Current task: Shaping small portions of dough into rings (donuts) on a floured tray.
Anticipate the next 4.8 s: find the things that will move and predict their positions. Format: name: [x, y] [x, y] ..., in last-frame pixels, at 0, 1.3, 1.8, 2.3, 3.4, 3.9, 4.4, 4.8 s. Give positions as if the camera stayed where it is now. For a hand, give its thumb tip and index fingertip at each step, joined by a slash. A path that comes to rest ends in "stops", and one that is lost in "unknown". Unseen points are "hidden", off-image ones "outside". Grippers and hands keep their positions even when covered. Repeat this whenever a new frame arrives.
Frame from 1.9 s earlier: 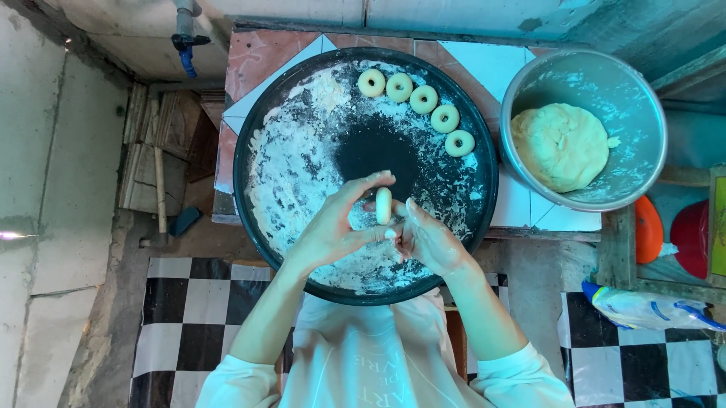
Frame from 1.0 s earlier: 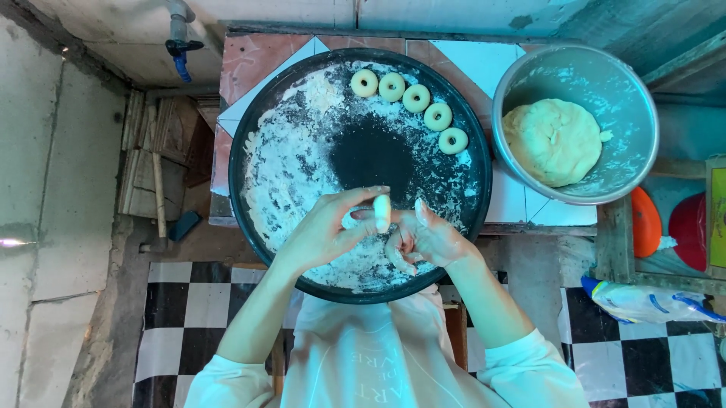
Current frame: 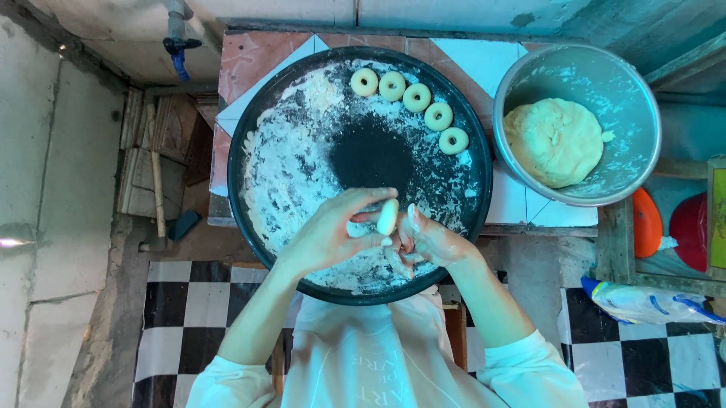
pale dough ring: [388, 216] [387, 219] [384, 210] [355, 207] [385, 212] [383, 210] [382, 220] [383, 217]
left hand: [393, 246]/[395, 197] [387, 231]/[398, 195] [391, 234]/[387, 187] [342, 178]/[369, 182] [394, 241]/[393, 185] [382, 211]/[386, 189] [390, 244]/[399, 203] [390, 254]/[387, 194]
right hand: [410, 198]/[397, 247] [390, 206]/[408, 247] [389, 202]/[393, 248] [383, 230]/[380, 212] [411, 201]/[371, 217] [416, 198]/[367, 212] [413, 205]/[373, 236] [409, 203]/[397, 247]

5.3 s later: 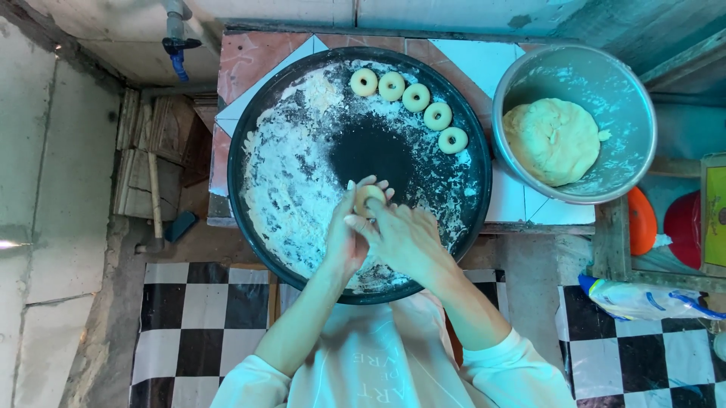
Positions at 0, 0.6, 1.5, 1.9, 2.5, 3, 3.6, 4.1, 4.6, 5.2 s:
pale dough ring: [369, 201] [334, 215] [359, 203] [361, 204] [361, 207] [366, 210] [368, 212] [369, 211] [367, 209] [403, 217]
left hand: [353, 183]/[374, 180] [302, 178]/[346, 167] [343, 177]/[371, 175] [347, 181]/[373, 177] [348, 183]/[374, 178] [354, 187]/[380, 182] [358, 189]/[383, 183] [358, 189]/[384, 183] [369, 189]/[389, 177] [389, 225]/[395, 208]
right hand: [359, 218]/[369, 209] [369, 239]/[361, 211] [364, 229]/[359, 208] [365, 225]/[364, 213] [367, 223]/[366, 214] [371, 221]/[368, 216] [375, 226]/[369, 219] [377, 228]/[370, 216] [369, 224]/[367, 224] [430, 214]/[388, 221]

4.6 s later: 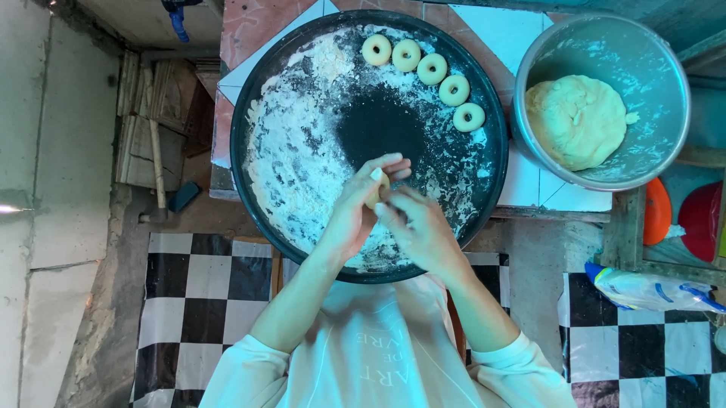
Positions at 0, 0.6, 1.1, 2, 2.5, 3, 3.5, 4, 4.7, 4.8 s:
pale dough ring: [377, 190] [414, 200] [406, 210] [412, 211] [417, 214] [422, 172] [405, 173] [396, 183] [367, 184] [368, 185]
left hand: [379, 170]/[401, 157] [399, 208]/[406, 190] [392, 210]/[399, 199] [390, 204]/[387, 199] [597, 136]/[656, 91] [432, 178]/[435, 165] [409, 185]/[412, 150] [388, 192]/[394, 160] [346, 157]/[393, 158] [344, 157]/[394, 158]
right hand: [377, 206]/[376, 206] [442, 198]/[398, 204] [433, 213]/[399, 236] [443, 219]/[398, 220] [437, 221]/[394, 214] [424, 192]/[405, 204] [429, 176]/[390, 178] [440, 178]/[377, 186] [385, 212]/[376, 192] [380, 213]/[372, 190]

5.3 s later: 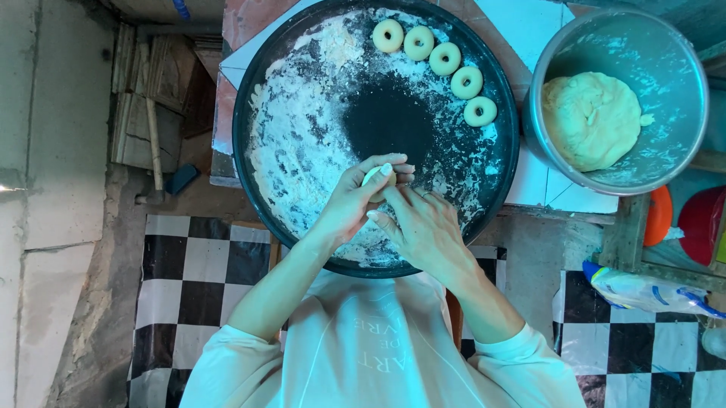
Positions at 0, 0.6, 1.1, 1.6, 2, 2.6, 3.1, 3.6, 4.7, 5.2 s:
pale dough ring: [378, 181] [377, 184] [375, 184] [377, 186] [376, 185] [404, 193] [421, 194] [475, 144] [511, 143] [511, 143]
left hand: [388, 168]/[407, 159] [378, 161]/[400, 154] [376, 161]/[396, 155] [378, 162]/[398, 155] [377, 164]/[397, 156] [411, 215]/[424, 170] [406, 213]/[415, 186] [389, 216]/[399, 197] [341, 165]/[350, 139] [375, 156]/[383, 140]
right hand: [371, 212]/[381, 195] [376, 213]/[381, 195] [385, 210]/[376, 195] [383, 212]/[377, 197] [383, 209]/[377, 196] [432, 185]/[388, 194] [416, 191]/[392, 199] [464, 159]/[472, 151] [348, 164]/[334, 119] [374, 133]/[382, 97]

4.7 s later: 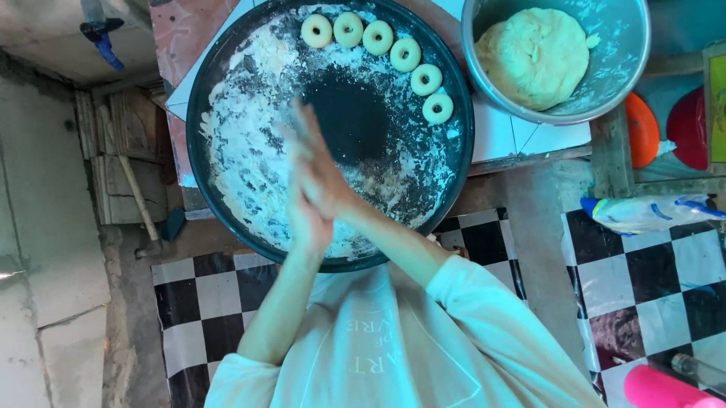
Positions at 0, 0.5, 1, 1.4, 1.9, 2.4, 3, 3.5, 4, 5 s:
left hand: [294, 164]/[299, 137] [322, 147]/[334, 130] [510, 91]/[523, 41] [495, 105]/[516, 21] [496, 91]/[511, 34] [515, 62]/[510, 38] [501, 84]/[515, 55] [508, 49]/[527, 25] [539, 31]/[562, 8] [533, 21]/outside
right hand: [295, 161]/[273, 121] [319, 125]/[318, 88] [548, 60]/outside [512, 101]/[524, 15] [504, 90]/[518, 13] [500, 96]/[514, 12] [495, 64]/[512, 17] [499, 65]/[519, 6] [505, 57]/[513, 34] [514, 58]/[523, 16]

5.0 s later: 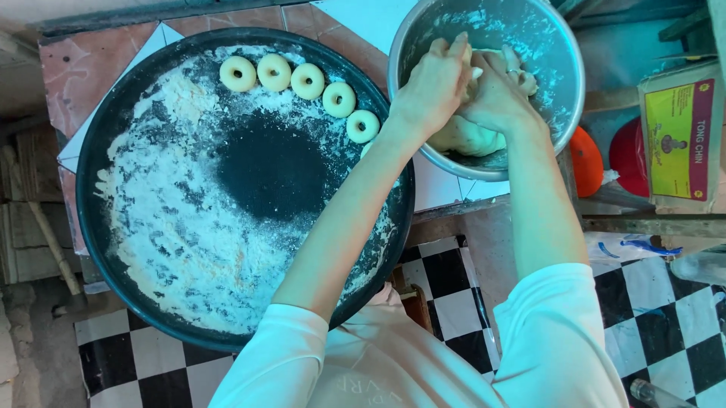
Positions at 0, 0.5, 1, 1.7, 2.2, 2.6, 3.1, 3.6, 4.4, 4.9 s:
small piece of dough: [471, 71] [466, 65] [471, 61] [472, 55] [464, 61] [465, 64] [467, 58] [462, 65] [471, 62] [491, 47]
left hand: [470, 72]/[465, 34] [470, 74]/[465, 65] [470, 73]/[473, 58] [472, 67]/[470, 41] [465, 74]/[465, 57] [469, 70]/[461, 60] [456, 107]/[470, 75] [493, 79]/[466, 106] [481, 82]/[477, 51] [496, 87]/[487, 5]
right hand: [454, 108]/[460, 65] [476, 82]/[475, 73] [478, 76]/[480, 72] [500, 65]/[489, 69] [475, 75]/[463, 53] [505, 59]/[505, 52] [489, 59]/[504, 57] [479, 65]/[489, 54] [495, 55]/[481, 52] [472, 53]/[474, 24]

